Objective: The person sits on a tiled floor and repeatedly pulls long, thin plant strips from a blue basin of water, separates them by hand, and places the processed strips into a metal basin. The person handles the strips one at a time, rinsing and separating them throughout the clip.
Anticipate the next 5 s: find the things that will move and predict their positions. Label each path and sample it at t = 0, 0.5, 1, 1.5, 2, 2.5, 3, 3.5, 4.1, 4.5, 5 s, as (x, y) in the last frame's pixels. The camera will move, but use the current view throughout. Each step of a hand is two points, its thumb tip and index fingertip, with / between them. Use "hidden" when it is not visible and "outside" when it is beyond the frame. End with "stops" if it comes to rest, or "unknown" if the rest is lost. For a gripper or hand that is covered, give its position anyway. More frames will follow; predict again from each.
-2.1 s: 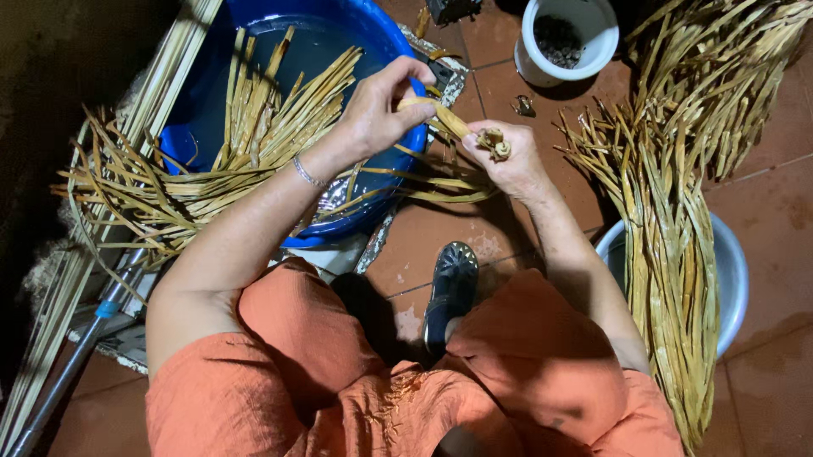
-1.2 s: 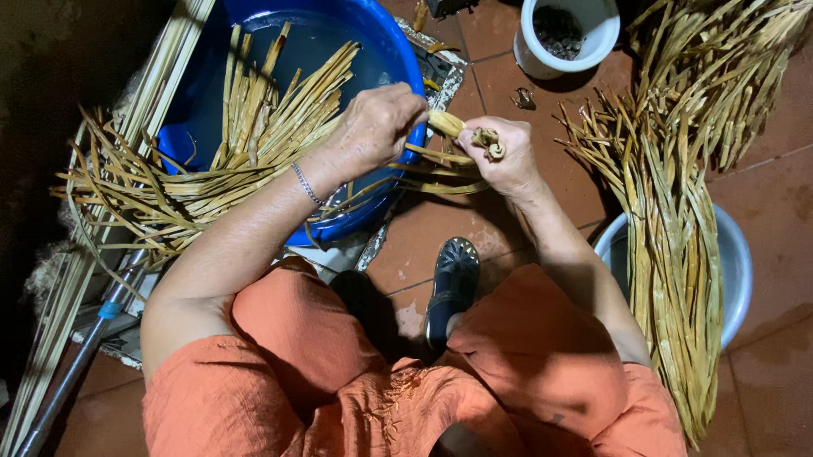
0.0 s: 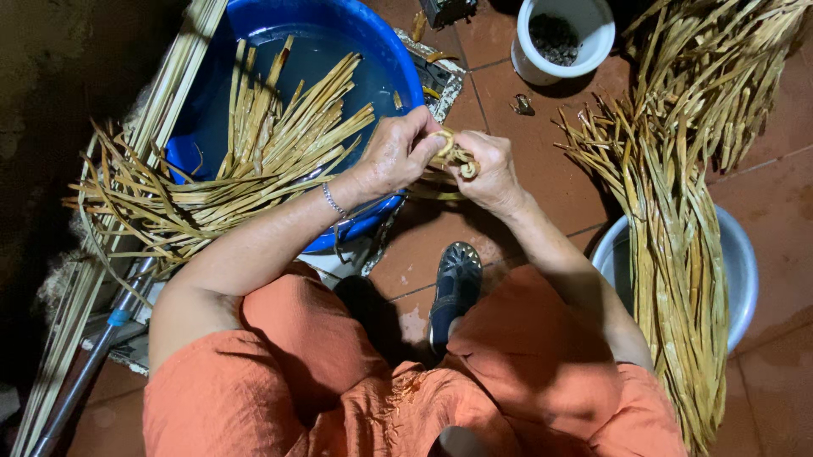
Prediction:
small bunch of tan plant strips: (450, 160) (469, 163) (491, 151) (478, 150) (488, 135) (509, 132) (521, 138) (459, 133) (432, 146) (443, 155) (486, 143)
left hand: (440, 140)/(431, 138) (438, 147)/(439, 129) (420, 159)/(416, 163) (451, 160)/(447, 178) (443, 166)/(438, 185) (412, 182)/(409, 199) (354, 198)/(354, 212) (314, 182)/(312, 171) (319, 130)/(320, 136) (413, 153)/(417, 149) (489, 110)/(488, 109)
right hand: (447, 159)/(448, 146) (486, 108)/(471, 98) (586, 77)/(568, 75) (552, 67)/(531, 78) (604, 63)/(591, 63) (664, 97)/(665, 85) (702, 89)/(695, 88) (515, 85)/(514, 74) (473, 95)/(468, 98) (460, 116)/(458, 108) (507, 92)/(489, 95)

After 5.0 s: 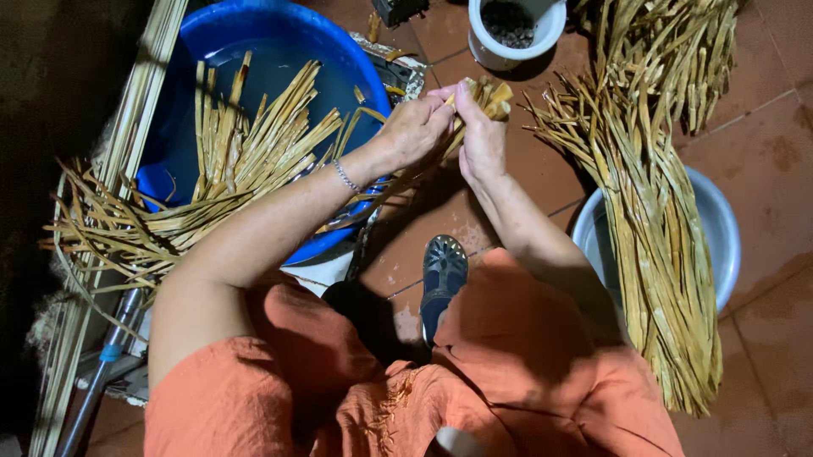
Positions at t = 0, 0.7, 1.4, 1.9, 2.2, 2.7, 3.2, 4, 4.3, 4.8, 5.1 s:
small bunch of tan plant strips: (451, 137) (452, 130) (481, 152) (478, 158) (464, 144) (444, 137) (364, 60) (296, 190) (301, 175) (355, 87) (417, 87)
left hand: (450, 103)/(450, 103) (437, 130)/(440, 145) (416, 186)/(413, 187) (334, 216)/(336, 213) (270, 215)/(272, 202) (399, 203)/(393, 97) (210, 111)/(212, 90) (265, 223)/(277, 204) (266, 227)/(271, 196) (321, 149)/(275, 53) (346, 127)/(340, 78)
right hand: (463, 84)/(447, 89) (498, 67)/(491, 72) (596, 92)/(584, 97) (611, 118)/(608, 119) (626, 113)/(616, 112) (549, 61)/(524, 69) (369, 23)/(376, 10) (299, 179)/(295, 172) (300, 119)/(300, 114) outside outside

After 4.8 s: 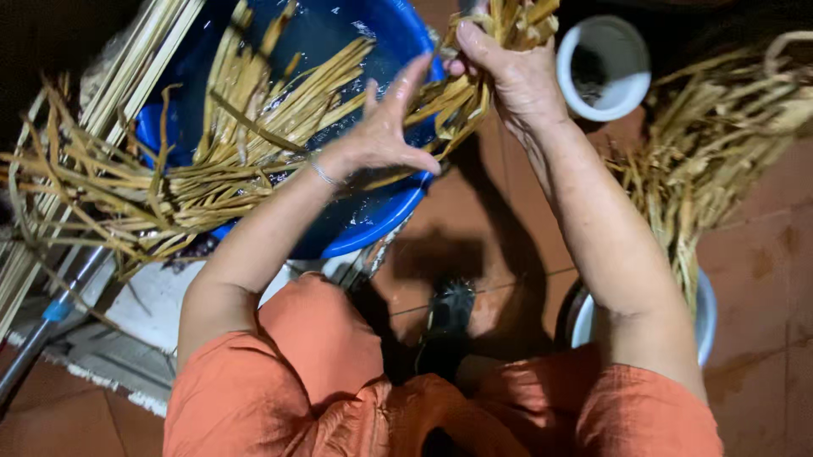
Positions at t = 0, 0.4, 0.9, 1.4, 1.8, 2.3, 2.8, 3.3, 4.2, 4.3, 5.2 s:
small bunch of tan plant strips: (455, 104) (512, 117) (531, 138) (657, 228) (778, 315) (686, 286) (683, 230) stops
large fanned bundle of plant strips: (216, 180) (216, 180) (216, 180) (216, 180) (216, 180) (216, 180) (216, 180) (216, 180) (216, 180) (216, 180) (254, 121)
left hand: (435, 172)/(415, 65) (470, 159)/(476, 107) (504, 99)/(492, 97) (494, 118)/(493, 92) (567, 163)/(572, 140) (541, 155)/(544, 138) (503, 142)/(512, 130) (472, 135)/(479, 122) (453, 130)/(452, 117) (449, 133)/(447, 120) (259, 126)/(232, 104)
right hand: (469, 30)/(475, 24) (636, 34)/(623, 37) (724, 88)/(704, 91) unknown

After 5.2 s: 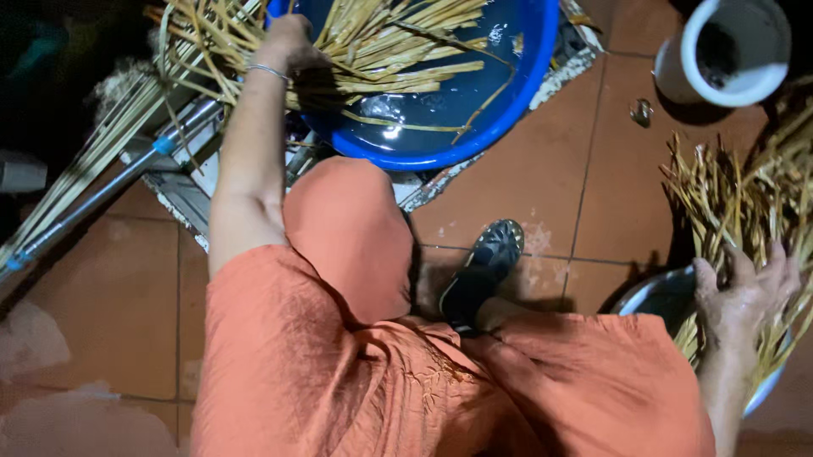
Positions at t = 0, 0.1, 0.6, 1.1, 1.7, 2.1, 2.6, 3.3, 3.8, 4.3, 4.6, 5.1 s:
large fanned bundle of plant strips: (324, 57) (322, 65) (323, 64) (304, 79) (319, 82) (308, 86) (355, 121) stops
long flat tan plant strip: hidden hidden hidden hidden hidden hidden (567, 64) (561, 91) (562, 91) (527, 71) (520, 68) (517, 66)
left hand: (327, 63)/(306, 36) (337, 87)/(314, 44) (339, 129)/(327, 61) (316, 88)/(320, 71) (389, 105)/(390, 101) (414, 81)/(412, 81) (549, 64)/(548, 78) (583, 84)/(571, 112) (564, 91)/(544, 112) (512, 79)/(514, 52) (503, 67)/(502, 65) (511, 70)/(503, 60)
right hand: (700, 276)/(725, 261) (688, 258)/(712, 242) (618, 185)/(625, 154) (600, 182)/(607, 157) (589, 169)/(594, 141) (506, 124)/(508, 119) (627, 33)/(600, 21) (614, 54)/(592, 57) (620, 72)/(640, 37) (588, 99)/(586, 77) (575, 97)/(569, 97) (550, 103)/(549, 97)

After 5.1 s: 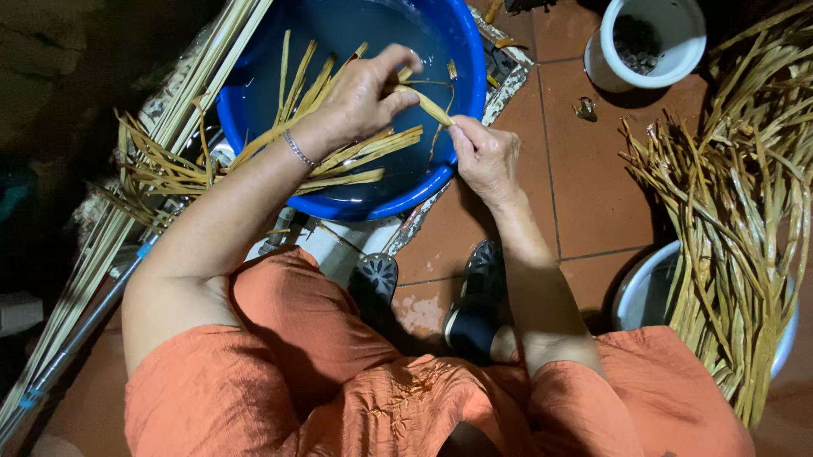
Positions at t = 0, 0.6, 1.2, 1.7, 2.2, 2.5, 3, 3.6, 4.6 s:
long flat tan plant strip: (417, 98) (411, 105) (438, 129) (436, 137) (417, 97) (448, 129) (450, 131) (452, 133) (512, 163)
left hand: (412, 102)/(404, 94) (419, 115)/(411, 104) (435, 135)/(429, 129) (436, 136)/(434, 128) (413, 106)/(417, 95) (429, 143)/(435, 133) (439, 150)/(437, 152) (458, 140)/(444, 165) (428, 185)/(415, 201)
right hand: (453, 125)/(451, 120) (445, 128)/(446, 122) (452, 128)/(447, 127) (447, 133)/(444, 133) (476, 104)/(487, 87) (521, 97)/(503, 90) (500, 98)/(493, 87) (495, 94)/(484, 96) (662, 122)/(655, 113)

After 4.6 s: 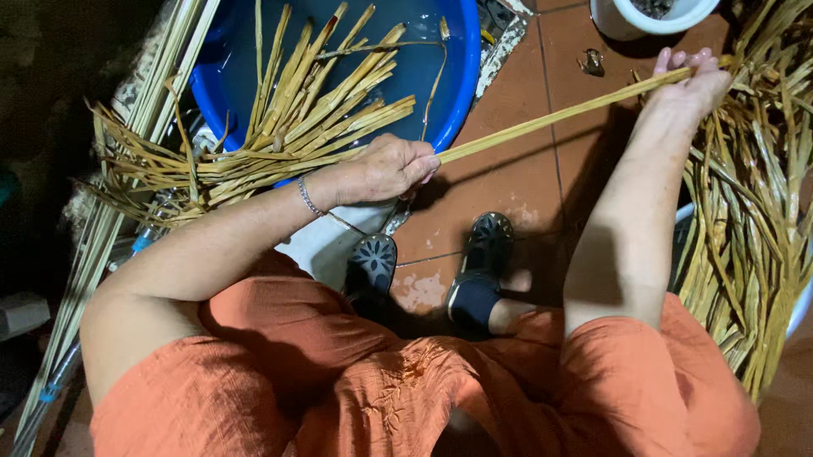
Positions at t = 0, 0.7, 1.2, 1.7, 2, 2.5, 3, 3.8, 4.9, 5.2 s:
long flat tan plant strip: (533, 124) (390, 130) (392, 143) (440, 127) (444, 125) (481, 100) (468, 111) (498, 94) (439, 64) (467, 71)
long flat tan plant strip: hidden hidden (374, 106) (428, 109) (444, 95) (446, 87) (454, 104) (497, 148) (418, 121) (467, 124)
left hand: (434, 158)/(422, 176) (331, 153)/(335, 149) (364, 132)/(364, 126) (420, 114)/(419, 99) (437, 100)/(437, 119) (451, 93)/(449, 111) (455, 110)/(450, 134) (429, 167)/(427, 180) (343, 135)/(347, 126) (340, 119)/(337, 117)
right hand: (717, 64)/(709, 54) (464, 92)/(471, 84) (434, 114)/(429, 116) (468, 70)/(465, 68) (461, 80)/(453, 61) (461, 81)/(452, 68) (489, 70)/(470, 78) (659, 73)/(657, 68) (496, 57)/(488, 62) (609, 41)/(589, 41)

